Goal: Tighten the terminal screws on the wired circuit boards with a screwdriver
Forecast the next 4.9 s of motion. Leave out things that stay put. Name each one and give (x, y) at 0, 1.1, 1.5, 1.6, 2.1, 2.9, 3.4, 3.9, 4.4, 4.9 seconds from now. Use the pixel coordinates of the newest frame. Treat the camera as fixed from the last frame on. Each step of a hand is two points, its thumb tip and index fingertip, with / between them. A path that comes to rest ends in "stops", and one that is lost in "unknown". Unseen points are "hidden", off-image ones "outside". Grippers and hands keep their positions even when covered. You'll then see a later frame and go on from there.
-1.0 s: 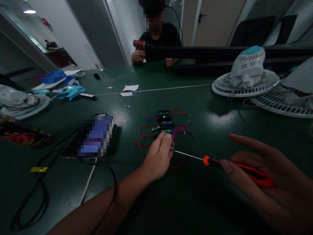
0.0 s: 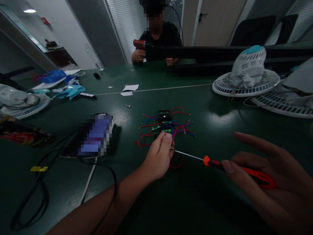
right hand: (225, 162)/(230, 133) (225, 160)/(220, 138) (225, 164)/(222, 139) (226, 164)/(222, 138) (225, 164)/(226, 135) (231, 163)/(225, 135) (228, 161)/(230, 133) unknown

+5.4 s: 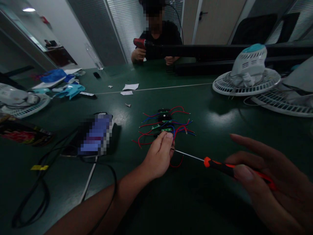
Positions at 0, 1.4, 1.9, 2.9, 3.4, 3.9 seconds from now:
right hand: (233, 162)/(226, 135) (225, 165)/(230, 137) (228, 161)/(226, 137) (232, 158)/(221, 139) (226, 162)/(233, 133) (235, 161)/(229, 135)

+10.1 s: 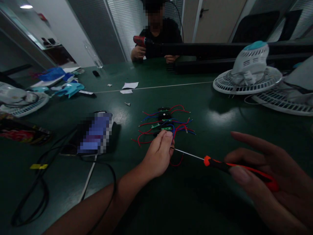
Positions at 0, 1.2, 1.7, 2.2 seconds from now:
right hand: (234, 165)/(227, 135) (235, 161)/(227, 133) (226, 159)/(233, 131) unknown

